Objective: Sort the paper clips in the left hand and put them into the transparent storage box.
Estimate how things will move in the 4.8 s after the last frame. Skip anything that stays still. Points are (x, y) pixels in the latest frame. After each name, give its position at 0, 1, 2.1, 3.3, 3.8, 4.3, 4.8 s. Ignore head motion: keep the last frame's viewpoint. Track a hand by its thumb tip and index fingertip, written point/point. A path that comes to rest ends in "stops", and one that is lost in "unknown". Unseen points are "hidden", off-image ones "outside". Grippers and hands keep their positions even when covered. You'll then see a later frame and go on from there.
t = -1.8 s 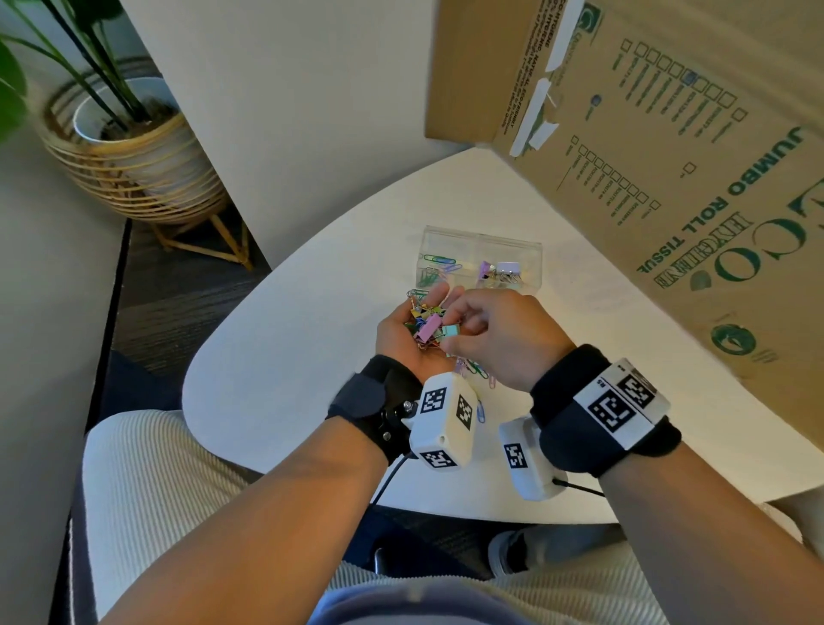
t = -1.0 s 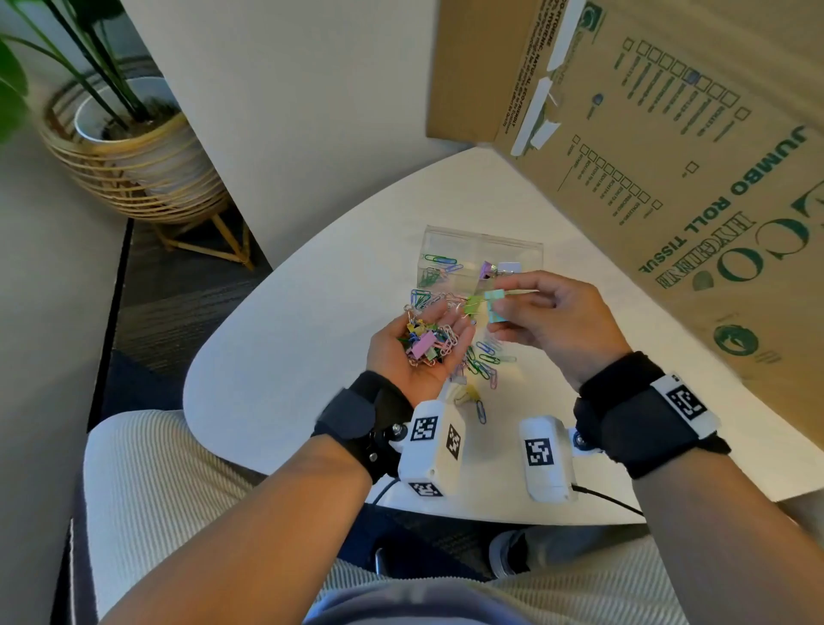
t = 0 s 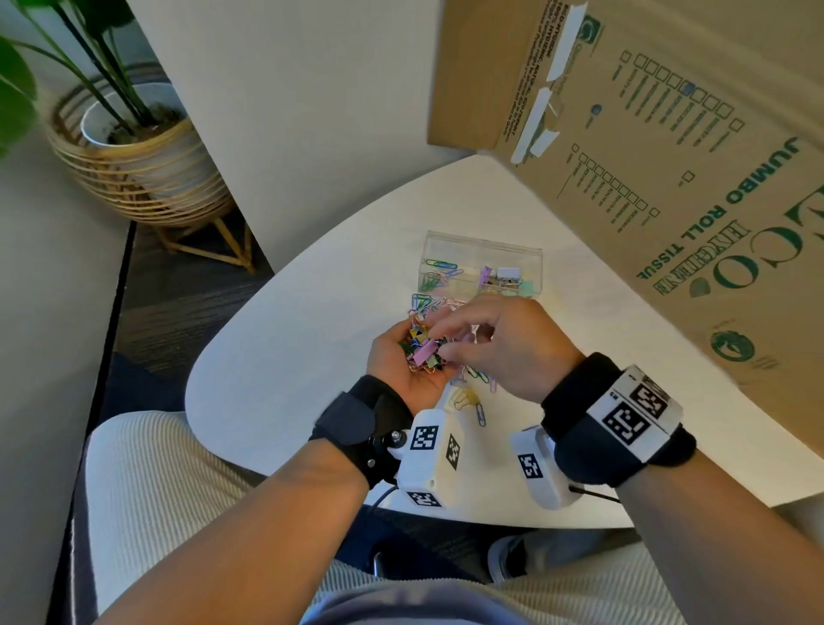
handful of colored paper clips: (424, 349) (433, 352) (419, 346) (428, 345) (431, 350) (449, 360) (446, 357)
pink binder clip: (425, 350) (456, 301) (494, 273) stops
small teal binder clip: hidden hidden (432, 340) (475, 288) (515, 267) hidden hidden
small yellow binder clip: hidden hidden hidden (418, 341) (421, 346) (441, 354) (440, 351)
left hand: (421, 319)/(452, 316) (427, 320)/(458, 319) (412, 318)/(445, 312) (420, 314)/(456, 310) (422, 319)/(459, 316) (437, 322)/(467, 319) (439, 318)/(466, 313)
right hand: (441, 349)/(427, 334) (464, 301)/(455, 285) (436, 345)/(429, 332) (474, 294)/(468, 277) (520, 256)/(524, 246) (432, 311)/(424, 302) (440, 319)/(434, 313)

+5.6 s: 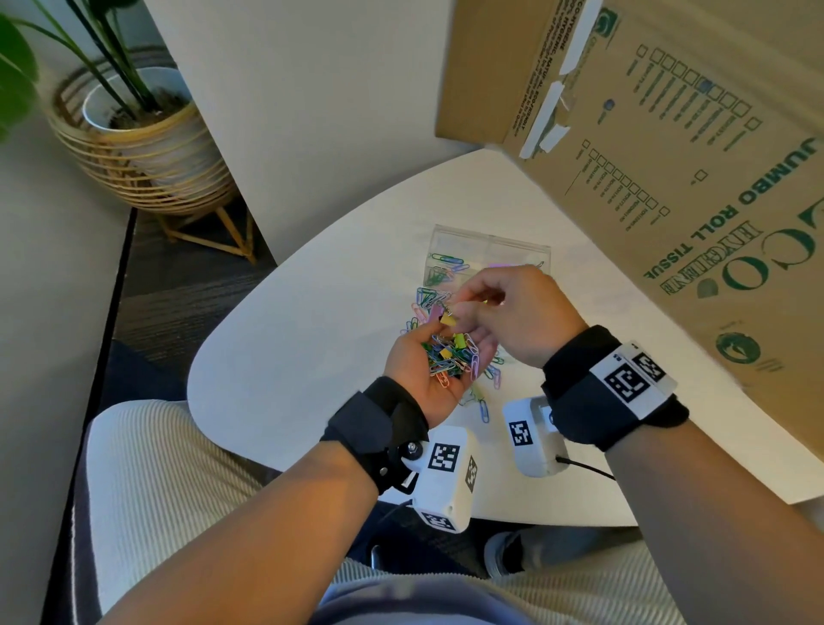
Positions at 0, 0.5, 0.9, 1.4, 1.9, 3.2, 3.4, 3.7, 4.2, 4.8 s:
handful of colored paper clips: (451, 358) (449, 360) (446, 359) (441, 361) (437, 355) (431, 341) (434, 341) (433, 349) (421, 352) (411, 346)
small yellow binder clip: (448, 320) (537, 255) hidden hidden hidden hidden hidden hidden hidden hidden
small lime binder clip: (461, 340) (458, 344) (453, 342) (458, 336) (512, 283) (517, 274) (517, 274) (517, 274) hidden hidden
small yellow binder clip: (447, 353) (444, 356) (440, 353) (436, 353) (428, 349) (421, 333) (425, 332) (426, 339) (414, 345) (404, 338)
left hand: (445, 318)/(470, 312) (448, 320)/(480, 324) (443, 318)/(480, 326) (441, 319)/(467, 317) (434, 315)/(469, 320) (421, 303)/(458, 297) (424, 306)/(461, 301) (426, 311)/(465, 305) (415, 313)/(454, 310) (408, 308)/(442, 303)
right hand: (458, 309)/(455, 312) (545, 250)/(541, 249) (493, 297)/(479, 298) (436, 347)/(438, 343) (520, 287)/(514, 276) (452, 347)/(452, 330) (447, 333)/(434, 310) (445, 335)/(445, 332) (462, 287)/(471, 288) (421, 281)/(428, 284)

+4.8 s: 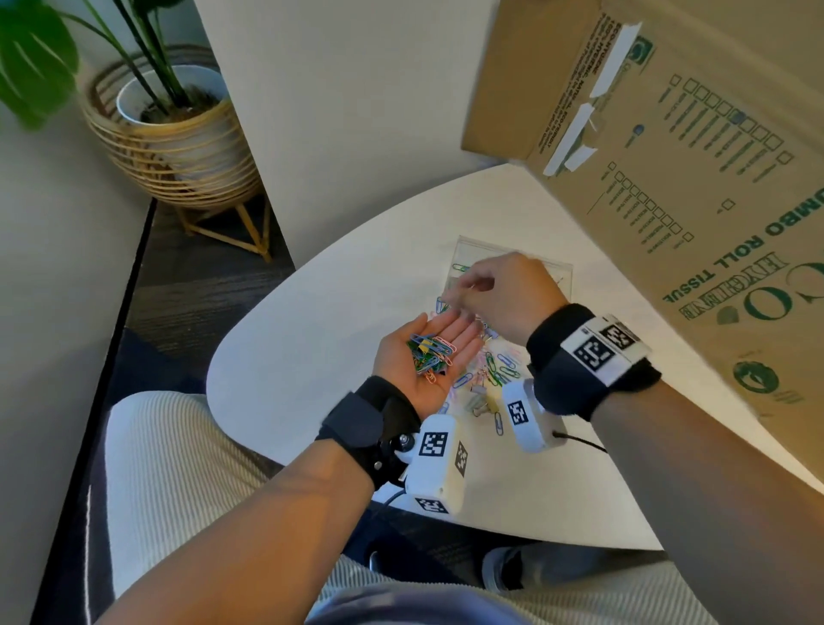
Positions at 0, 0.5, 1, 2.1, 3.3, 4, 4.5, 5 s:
handful of colored paper clips: (431, 354) (442, 356) (444, 357) (440, 365) (446, 358) (441, 345) stops
small yellow binder clip: (425, 347) (443, 347) (443, 347) (447, 352) hidden hidden hidden hidden
left hand: (431, 317)/(466, 314) (436, 321)/(470, 317) (436, 316)/(474, 312) (434, 321)/(464, 323) (443, 318)/(482, 317) (438, 311)/(479, 307) stops
right hand: (447, 291)/(452, 295) (456, 349)/(450, 352) (467, 342)/(468, 347) (451, 358)/(429, 350) (527, 269)/(518, 269) (459, 341)/(450, 339) (452, 359)/(449, 337) (465, 335)/(459, 338)

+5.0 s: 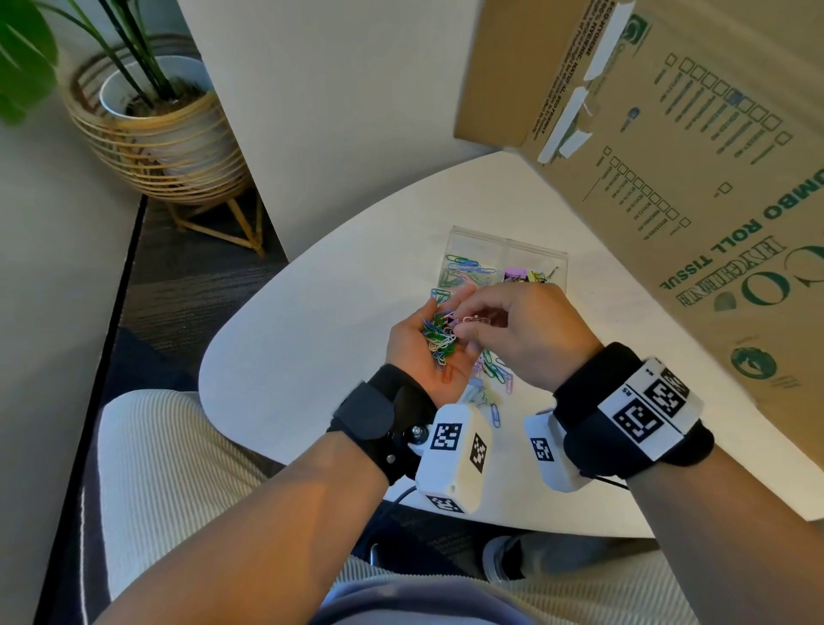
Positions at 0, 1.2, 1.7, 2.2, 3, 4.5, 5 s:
handful of colored paper clips: (440, 336) (437, 348) (441, 345) (439, 339) (428, 350) (439, 336) (440, 341)
green paper clip: hidden hidden hidden (445, 332) (491, 234) hidden hidden
left hand: (436, 299)/(472, 296) (435, 310)/(475, 307) (441, 307)/(476, 304) (436, 302)/(482, 302) (425, 314)/(467, 309) (431, 301)/(475, 303) (428, 302)/(471, 303)
right hand: (458, 327)/(452, 330) (541, 279)/(536, 277) (480, 289)/(472, 280) (452, 330)/(438, 326) (489, 246)/(489, 236) (438, 336)/(433, 320) (450, 323)/(439, 308)

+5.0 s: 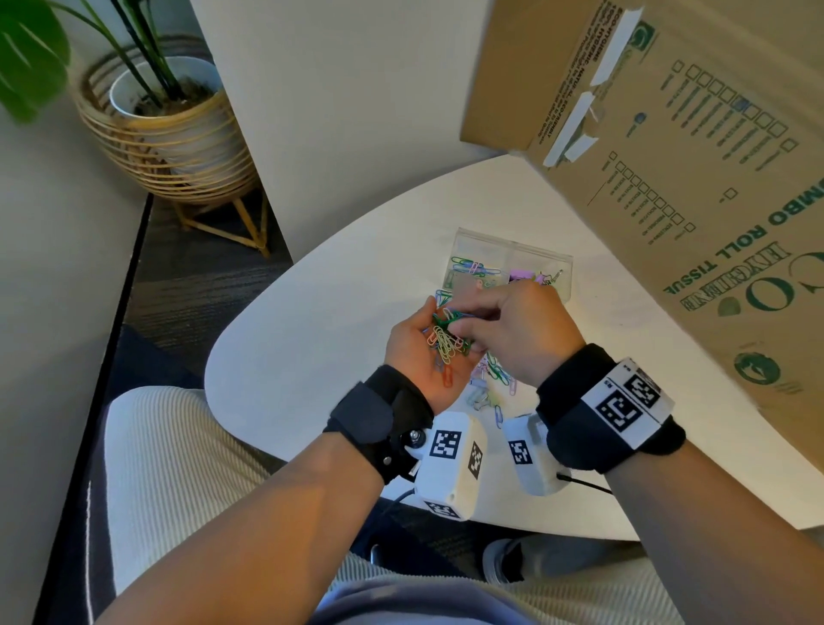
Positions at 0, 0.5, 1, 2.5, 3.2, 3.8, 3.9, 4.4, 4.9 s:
handful of colored paper clips: (445, 341) (435, 351) (427, 344) (424, 345) (430, 346) (430, 352) (428, 351) (412, 349) (425, 347)
pinch of green paper clips: (449, 316) (490, 225) hidden hidden hidden hidden hidden hidden hidden
pinch of blue paper clips: hidden hidden hidden hidden (429, 340) (443, 315) (459, 285) hidden hidden
left hand: (434, 303)/(477, 305) (432, 314)/(474, 309) (421, 307)/(460, 301) (423, 307)/(463, 304) (420, 301)/(456, 288) (424, 299)/(467, 291) (422, 302)/(460, 296) (408, 300)/(446, 293) (416, 301)/(459, 293)
right hand: (456, 323)/(445, 309) (485, 238)/(487, 223) (445, 323)/(439, 324) (481, 256)/(488, 243) (436, 348)/(427, 344) (446, 324)/(449, 311) (461, 292)/(465, 280) (469, 254)/(469, 245) (429, 357)/(411, 331)

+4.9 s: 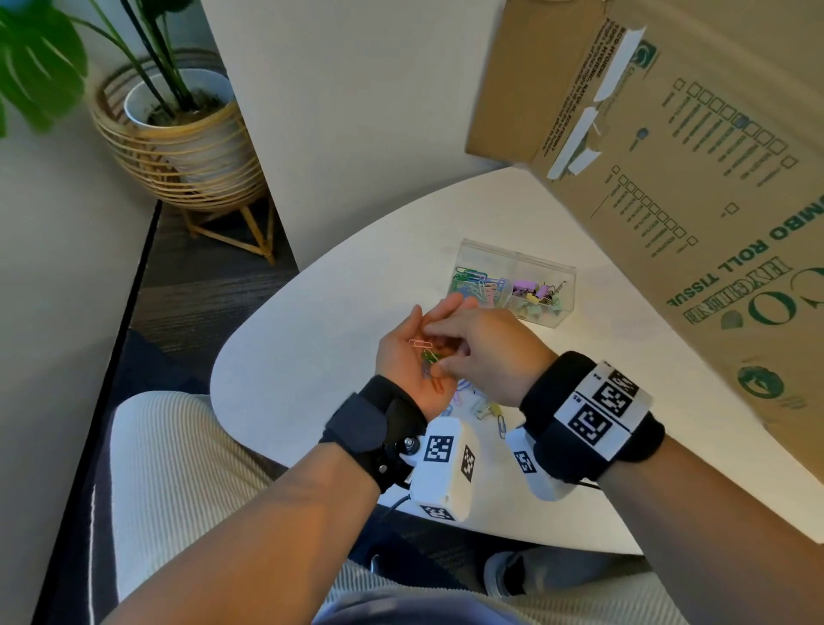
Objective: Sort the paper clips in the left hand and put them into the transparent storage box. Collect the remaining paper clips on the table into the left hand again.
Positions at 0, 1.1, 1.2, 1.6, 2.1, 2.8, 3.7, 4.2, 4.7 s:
handful of colored paper clips: (429, 356) (430, 378) (430, 380) (423, 353) (427, 352) (432, 376) hidden hidden hidden
pile of loose colored clips: (478, 401) (478, 401) (478, 401) (478, 401) (478, 401) (478, 401) (478, 401) (485, 355) (488, 353)
left hand: (420, 310)/(463, 302) (422, 312)/(463, 306) (425, 320)/(465, 314) (423, 317)/(464, 312) (425, 314)/(465, 305) (430, 326)/(469, 327) (447, 350)/(450, 330) (472, 416)/(458, 411) (460, 390)/(455, 299)
right hand: (433, 366)/(415, 339) (436, 379)/(418, 368) (438, 388)/(422, 383) (437, 367)/(426, 366) (429, 366)/(422, 359) (434, 388)/(428, 380) (494, 248)/(491, 250) (480, 431)/(505, 446) (499, 431)/(512, 358)

